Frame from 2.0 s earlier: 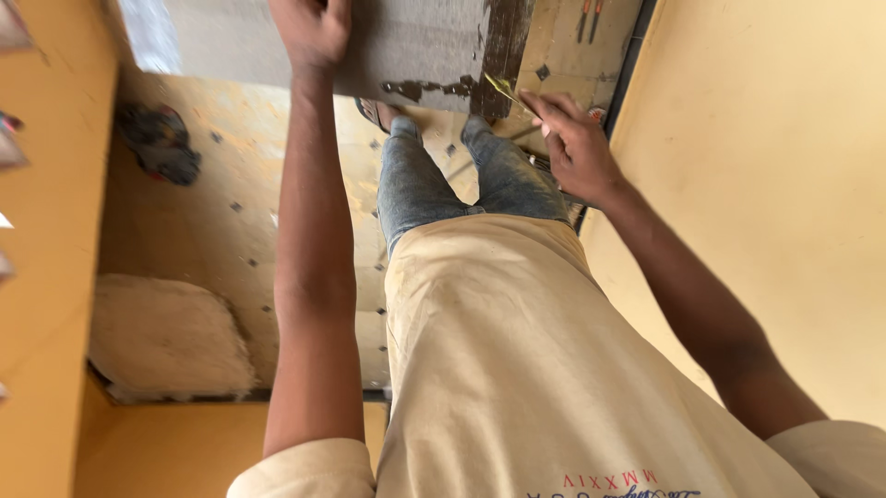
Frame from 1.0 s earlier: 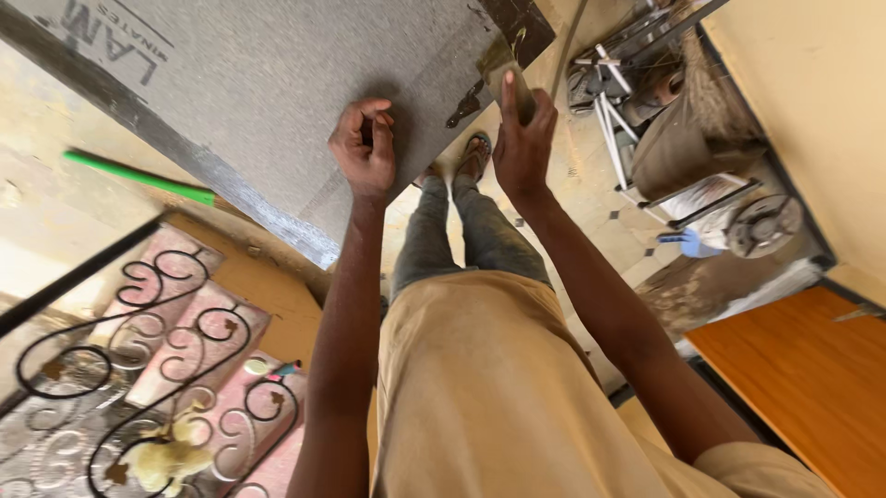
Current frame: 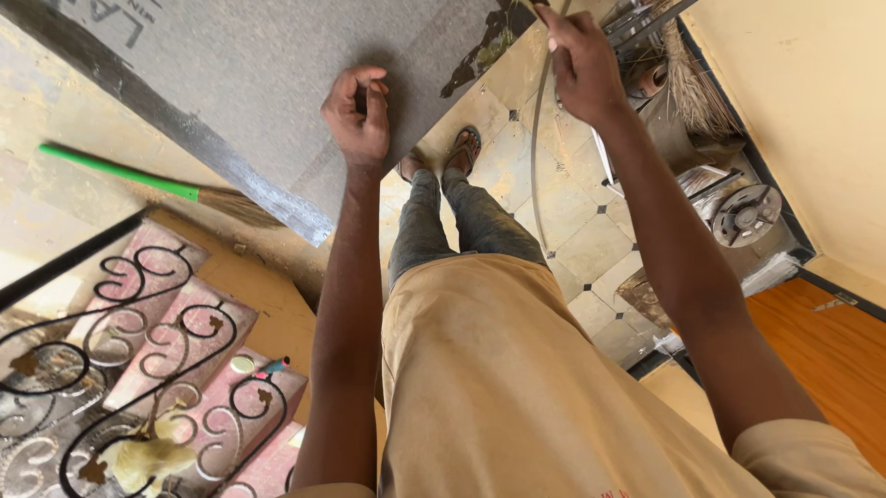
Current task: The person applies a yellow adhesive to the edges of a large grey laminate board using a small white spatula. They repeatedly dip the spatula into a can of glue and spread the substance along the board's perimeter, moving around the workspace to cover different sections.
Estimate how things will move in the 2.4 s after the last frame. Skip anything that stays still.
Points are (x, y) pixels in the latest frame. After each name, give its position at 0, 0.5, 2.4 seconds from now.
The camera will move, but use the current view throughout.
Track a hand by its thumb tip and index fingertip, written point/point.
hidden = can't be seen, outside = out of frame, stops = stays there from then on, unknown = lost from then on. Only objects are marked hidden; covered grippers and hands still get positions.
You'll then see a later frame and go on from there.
white flat spatula: (533, 8) (499, 67) (458, 96)
left hand: (369, 85)/(380, 75) (370, 90)/(380, 82) (345, 92)/(354, 103)
right hand: (563, 48)/(542, 14) (522, 103)/(505, 70) (485, 133)/(461, 107)

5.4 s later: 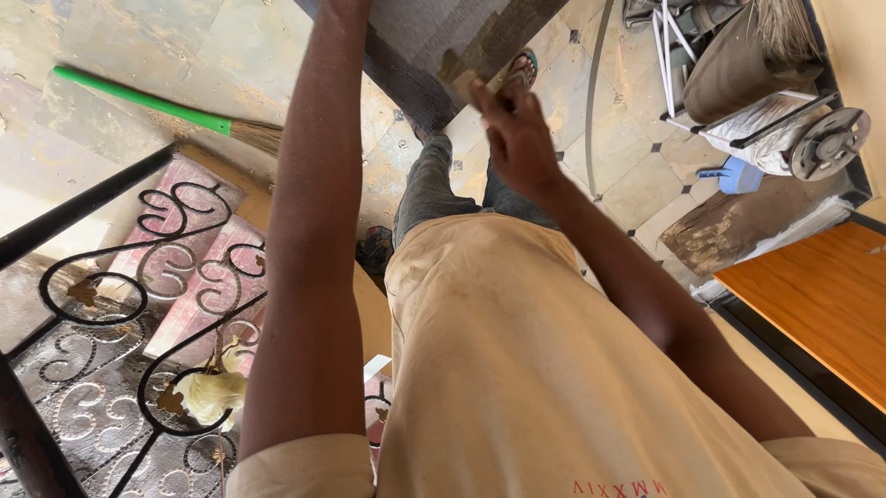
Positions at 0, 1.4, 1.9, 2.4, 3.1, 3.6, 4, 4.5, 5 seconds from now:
white flat spatula: (471, 87) (445, 108) (502, 33) (472, 79) (546, 24) (540, 6) outside outside outside
right hand: (494, 124)/(477, 81) (475, 146)/(459, 108) (516, 85)/(511, 46) (482, 123)/(480, 77) (561, 71)/(566, 23) (564, 46)/outside unknown

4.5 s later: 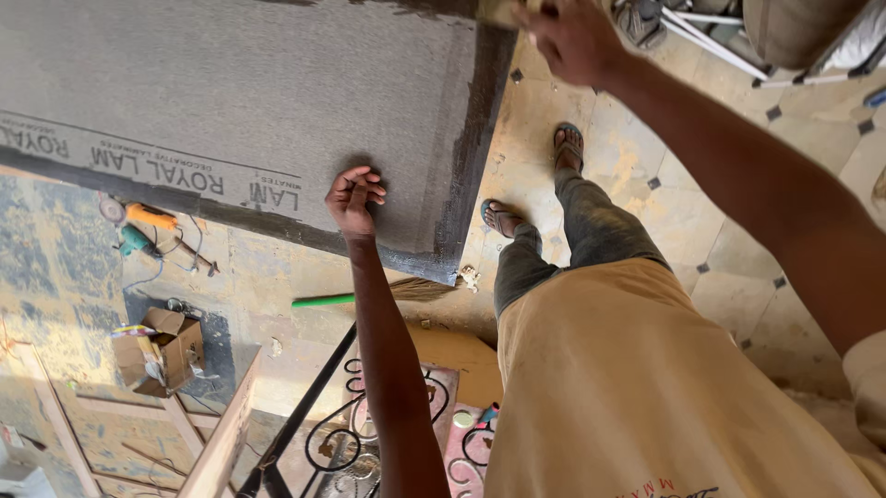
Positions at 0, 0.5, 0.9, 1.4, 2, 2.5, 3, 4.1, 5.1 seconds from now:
white flat spatula: (503, 12) (531, 70) (574, 90) (535, 144) (544, 154) (614, 47) (487, 150) (140, 263) (3, 209)
left hand: (361, 179)/(368, 171) (371, 173)/(373, 159) (454, 191)/(449, 174) (524, 229)/(525, 215) (532, 228)/(535, 211) (573, 188)/(574, 176) (481, 256)/(482, 242) (230, 327)/(232, 317) (21, 224)/(30, 215)
right hand: (537, 37)/(515, 8) (556, 87)/(544, 84) (584, 86)/(558, 86) (536, 155)/(520, 141) (549, 178)/(528, 149) (628, 54)/(596, 42) (508, 134)/(475, 145) (144, 270)/(128, 248) (20, 233)/outside

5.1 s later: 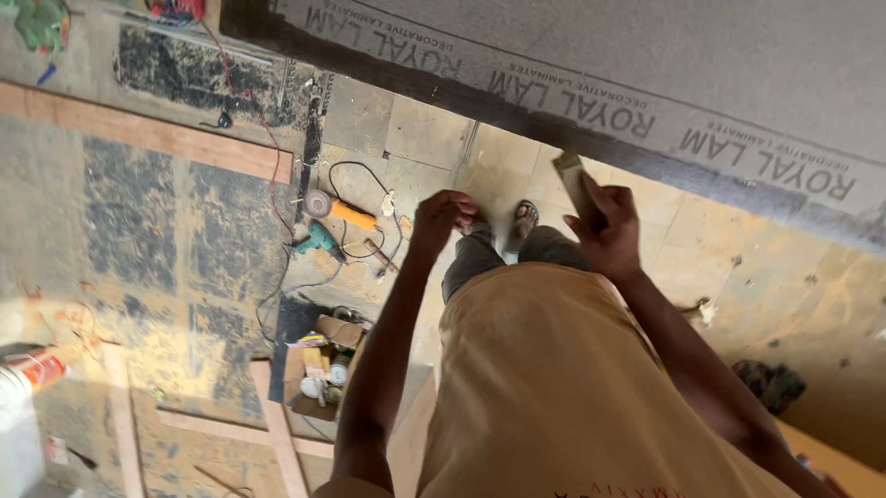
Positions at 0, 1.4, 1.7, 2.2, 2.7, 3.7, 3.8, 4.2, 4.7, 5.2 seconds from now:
white flat spatula: (580, 191) (480, 132) (494, 132) (436, 131) (442, 148) (642, 296) (656, 295) (701, 302) (635, 344) (603, 350)
red open can of glue: hidden hidden hidden hidden outside outside outside outside outside (556, 24)
left hand: (455, 209)/(466, 200) (367, 99)/(392, 94) (357, 101)/(383, 96) (346, 103)/(371, 98) (353, 130)/(365, 127) (448, 136)/(447, 128) (453, 77)/(447, 55) outside outside (525, 43)/outside
right hand: (567, 222)/(585, 179) (460, 162)/(479, 140) (473, 169)/(489, 143) (432, 164)/(448, 136) (435, 182)/(450, 156) (638, 305)/(641, 296) (654, 304)/(655, 296) (690, 312)/(697, 308) (622, 352)/(629, 347) (596, 356)/(600, 349)

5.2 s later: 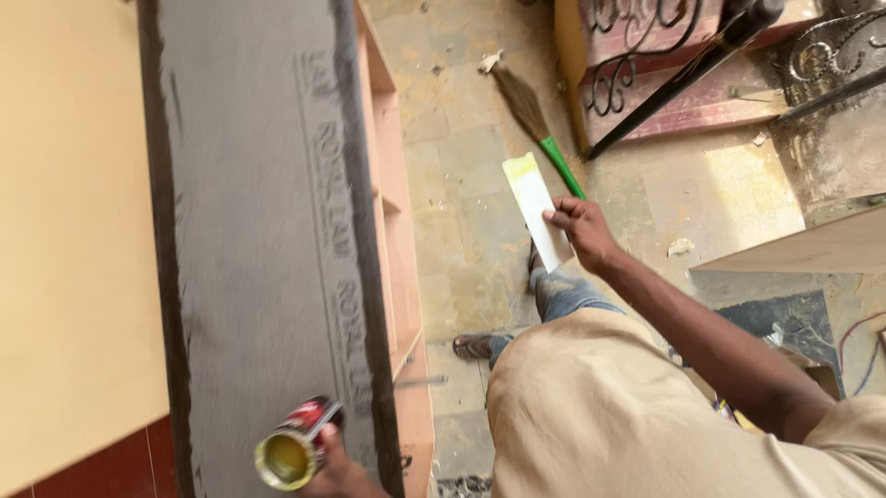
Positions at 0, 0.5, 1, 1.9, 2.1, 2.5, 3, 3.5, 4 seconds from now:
white flat spatula: (537, 212) (626, 150) (725, 156) outside outside outside outside (618, 74) (554, 144)
red open can of glue: (296, 445) (485, 180) (577, 29) outside (640, 10) (525, 41) outside outside (577, 45)
left hand: (327, 426)/(293, 431) (496, 223)/(450, 197) (557, 110)/(556, 55) (673, 66)/(639, 29) (649, 72)/(603, 47) (552, 87)/(508, 63) (493, 55)/(460, 15) (541, 26)/outside (572, 82)/(574, 50)
right hand: (546, 216)/(539, 214) (633, 152)/(625, 152) (726, 163)/(725, 157) outside outside outside outside (622, 74)/(617, 76) (558, 142)/(550, 146)

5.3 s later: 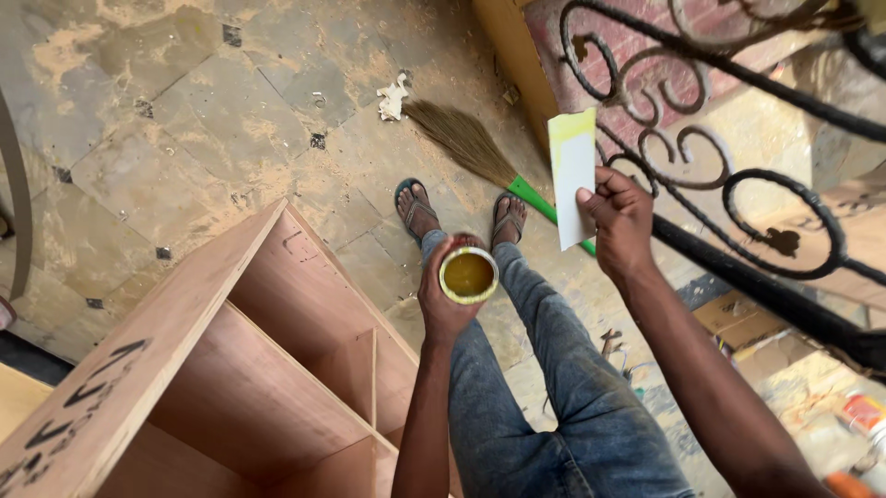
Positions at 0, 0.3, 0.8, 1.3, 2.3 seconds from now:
white flat spatula: (573, 178) (575, 250) (617, 245) (572, 207) (607, 186)
red open can of glue: (467, 271) (478, 223) (530, 238) (538, 204) (554, 209)
left hand: (490, 281)/(445, 240) (496, 241)/(461, 188) (551, 258)/(515, 198) (566, 221)/(525, 166) (518, 90)/(532, 53)
right hand: (580, 195)/(577, 177) (579, 255)/(574, 246) (615, 249)/(600, 249) (567, 215)/(554, 200) (598, 215)/(587, 208)

